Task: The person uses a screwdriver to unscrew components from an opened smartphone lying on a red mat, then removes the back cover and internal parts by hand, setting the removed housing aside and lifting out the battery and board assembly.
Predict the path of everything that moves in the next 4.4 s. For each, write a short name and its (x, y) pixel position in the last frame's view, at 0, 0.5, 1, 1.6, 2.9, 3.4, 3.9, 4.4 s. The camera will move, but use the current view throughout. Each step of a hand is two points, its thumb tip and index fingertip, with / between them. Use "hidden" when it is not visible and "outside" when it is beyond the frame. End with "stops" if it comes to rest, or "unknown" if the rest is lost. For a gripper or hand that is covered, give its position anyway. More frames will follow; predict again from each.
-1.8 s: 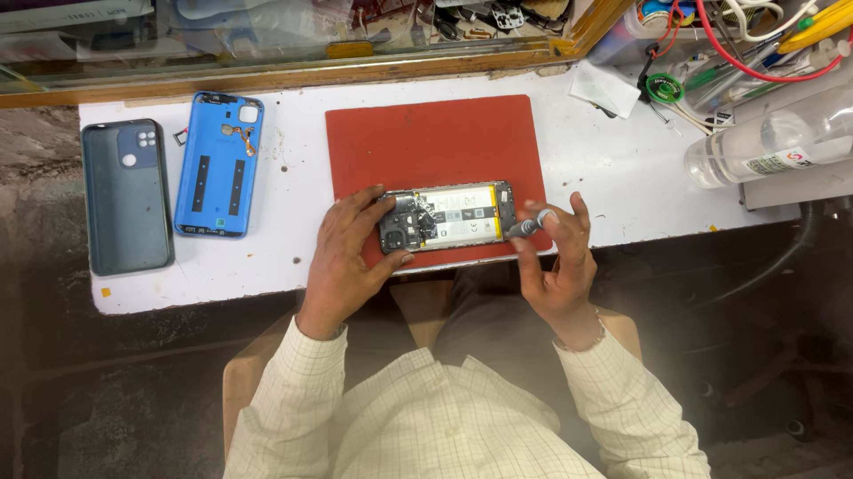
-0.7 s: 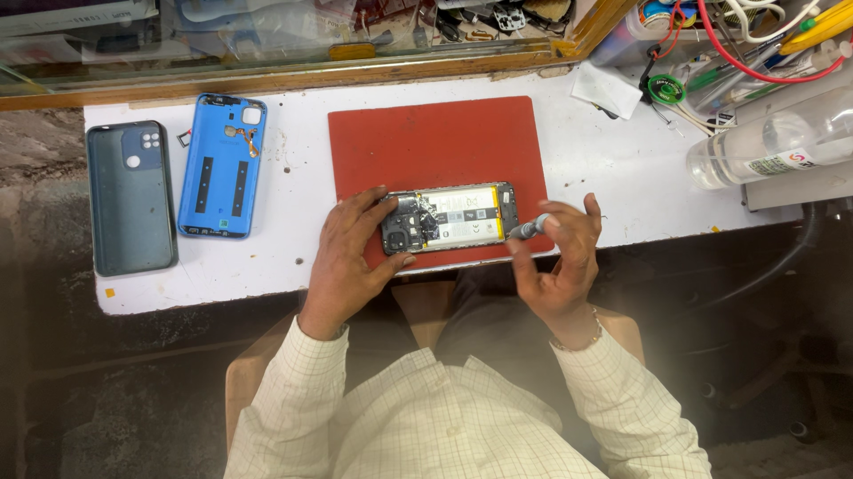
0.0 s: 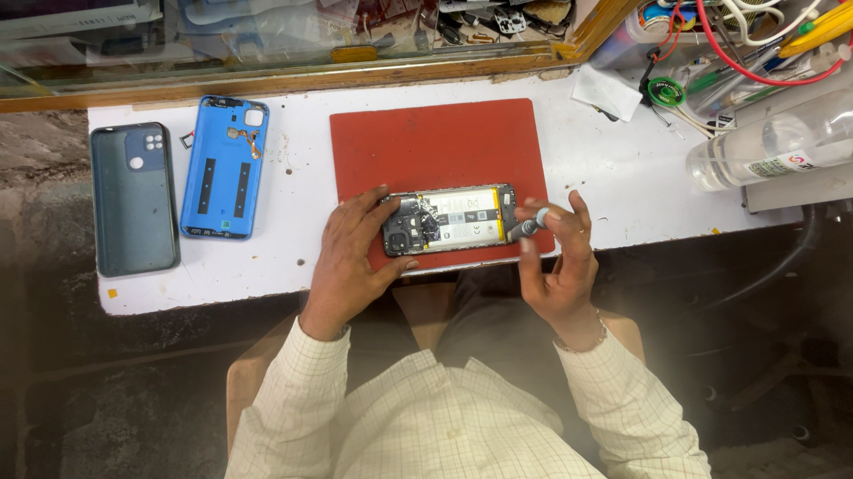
silver precision screwdriver: (528, 228) (528, 225) (535, 232) (552, 221) (545, 204) (523, 206) stops
left hand: (411, 264)/(395, 201) (411, 264)/(395, 201) (412, 265)/(395, 202) (470, 259)/(460, 232) (405, 254)/(391, 205) (412, 259)/(395, 202) stops
right hand: (526, 235)/(546, 219) (517, 236)/(550, 214) (531, 242)/(558, 223) (540, 236)/(602, 206) (535, 216)/(583, 187) (504, 222)/(547, 195) (524, 220)/(554, 189) (517, 218)/(550, 188)

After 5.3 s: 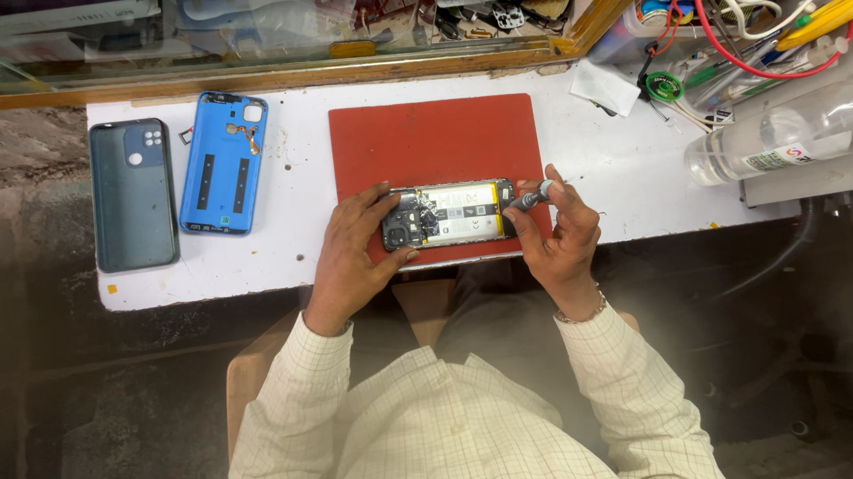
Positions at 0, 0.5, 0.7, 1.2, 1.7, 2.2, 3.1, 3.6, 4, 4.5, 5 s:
silver precision screwdriver: (529, 200) (519, 201) (525, 200) (526, 201) (526, 203) (526, 204) (526, 204) (529, 201) (555, 203) (558, 205) (561, 195)
left hand: (412, 255)/(396, 198) (413, 254)/(396, 198) (411, 254)/(396, 198) (412, 255)/(396, 199) (412, 255)/(397, 199) (412, 255)/(397, 199) (412, 254)/(397, 201) (411, 254)/(396, 200) (425, 242)/(406, 202) (489, 231)/(485, 223) (480, 224)/(482, 210)
right hand: (508, 210)/(548, 186) (502, 216)/(542, 187) (514, 211)/(543, 189) (516, 213)/(548, 189) (522, 217)/(549, 194) (526, 216)/(546, 198) (511, 224)/(551, 194) (517, 214)/(552, 186) (538, 217)/(596, 190) (542, 224)/(608, 191) (544, 209)/(607, 181)

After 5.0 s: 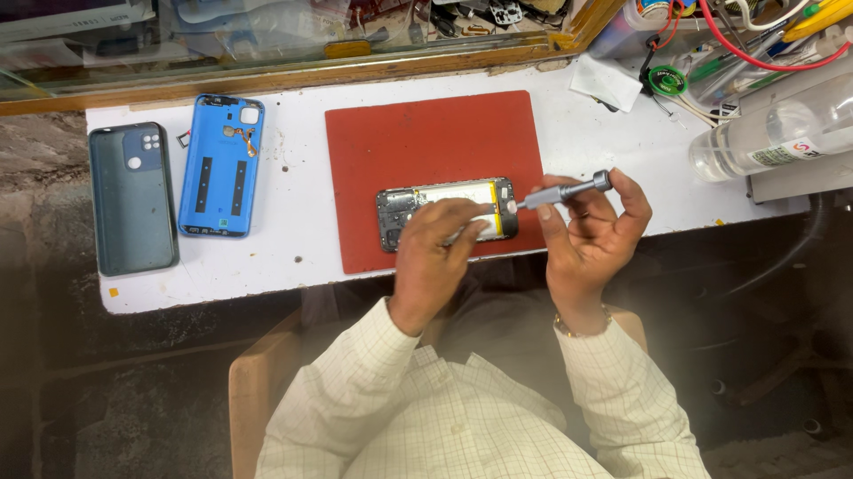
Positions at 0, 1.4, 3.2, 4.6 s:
silver precision screwdriver: (561, 193) (518, 181) (527, 191) (562, 199)
left hand: (480, 223)/(482, 209) (401, 238)/(388, 206) (401, 239)/(388, 207) (487, 224)/(484, 215)
right hand: (544, 207)/(608, 178) (503, 203)/(540, 165) (524, 203)/(552, 177) (544, 214)/(614, 181)

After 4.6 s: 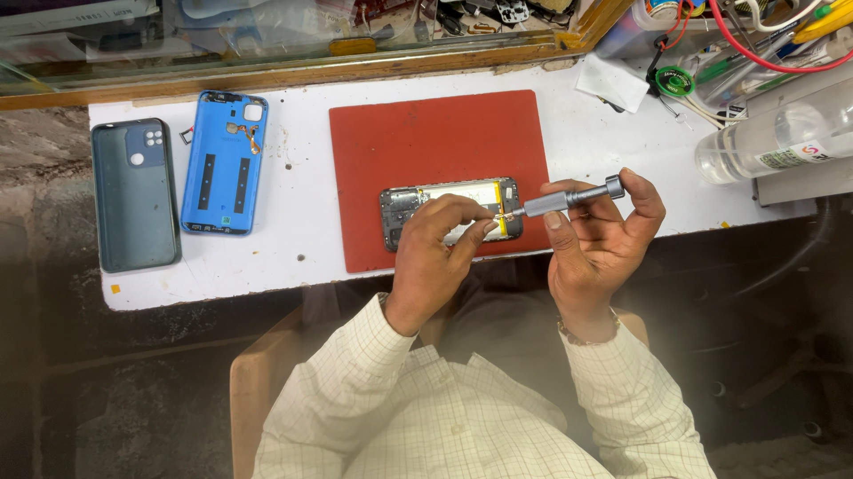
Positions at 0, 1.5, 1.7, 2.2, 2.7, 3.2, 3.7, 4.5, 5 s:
silver precision screwdriver: (566, 200) (532, 166) (532, 167) (529, 164) (531, 160) (530, 164) (526, 167) (525, 171) (537, 171)
left hand: (490, 224)/(488, 215) (403, 233)/(394, 205) stops
right hand: (548, 215)/(620, 182) (508, 177)/(557, 149) (513, 178)/(555, 150) (507, 179)/(552, 145) (526, 171)/(550, 136) (520, 182)/(549, 148) (523, 182)/(548, 150) (522, 183)/(549, 150) (527, 187)/(564, 154)

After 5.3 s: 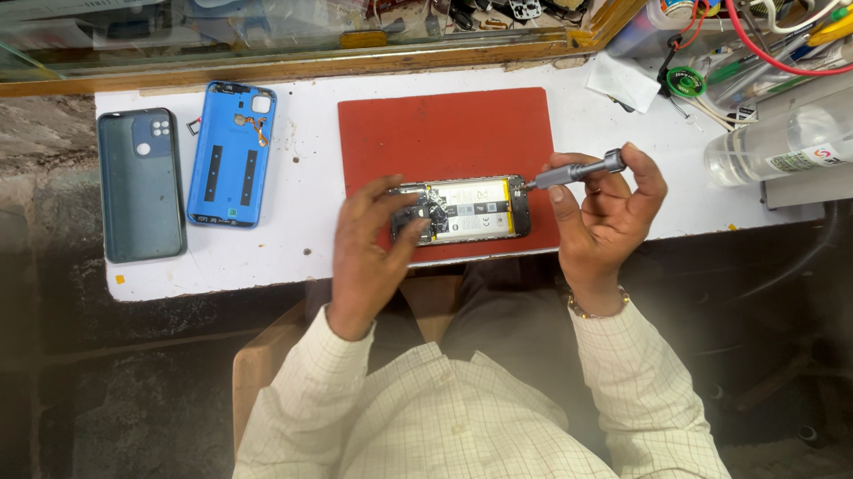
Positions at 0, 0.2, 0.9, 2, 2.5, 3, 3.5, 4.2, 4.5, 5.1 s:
silver precision screwdriver: (572, 173) (575, 182) (570, 189) (559, 158) (547, 159) (546, 157) (549, 155) (544, 158) (550, 157) (550, 153)
left hand: (423, 224)/(413, 200) (481, 225)/(472, 199) (494, 216)/(493, 209) (418, 242)/(403, 196) (418, 257)/(403, 193) stops
right hand: (551, 189)/(618, 156) (552, 202)/(627, 166) (550, 206)/(622, 172) (540, 168)/(590, 135) (530, 170)/(568, 139) (536, 175)/(574, 142) (543, 171)/(569, 137) (535, 175)/(569, 145) (534, 175)/(576, 143) (533, 177)/(579, 136)

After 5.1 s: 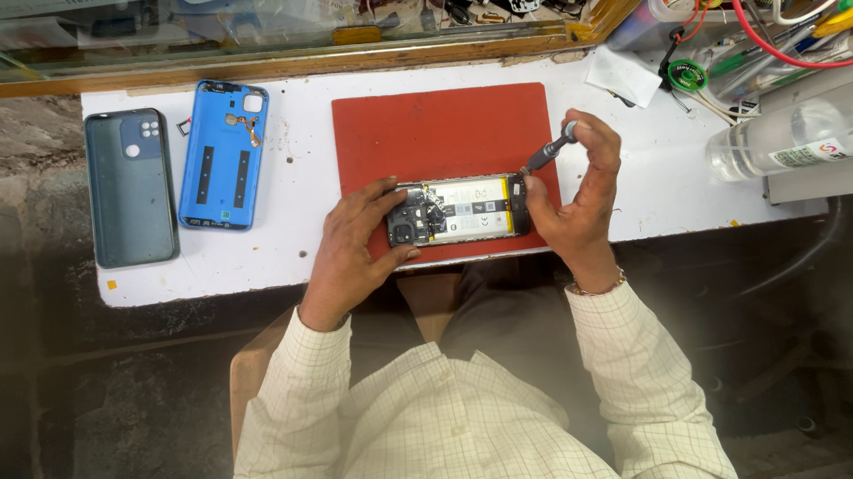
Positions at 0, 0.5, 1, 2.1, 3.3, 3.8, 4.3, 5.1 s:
silver precision screwdriver: (549, 149) (560, 149) (578, 163) (508, 178) (457, 221) (446, 221) (464, 221) (449, 231)
left hand: (416, 255)/(402, 194) (414, 254)/(402, 193) (411, 241)/(400, 192) (455, 202)/(455, 185) (408, 255)/(396, 202) stops
right hand: (532, 174)/(579, 131) (538, 165)/(590, 129) (553, 176)/(620, 144) (490, 196)/(552, 151) (449, 233)/(454, 196) (438, 234)/(451, 209) (447, 235)/(488, 216) (435, 239)/(457, 226)

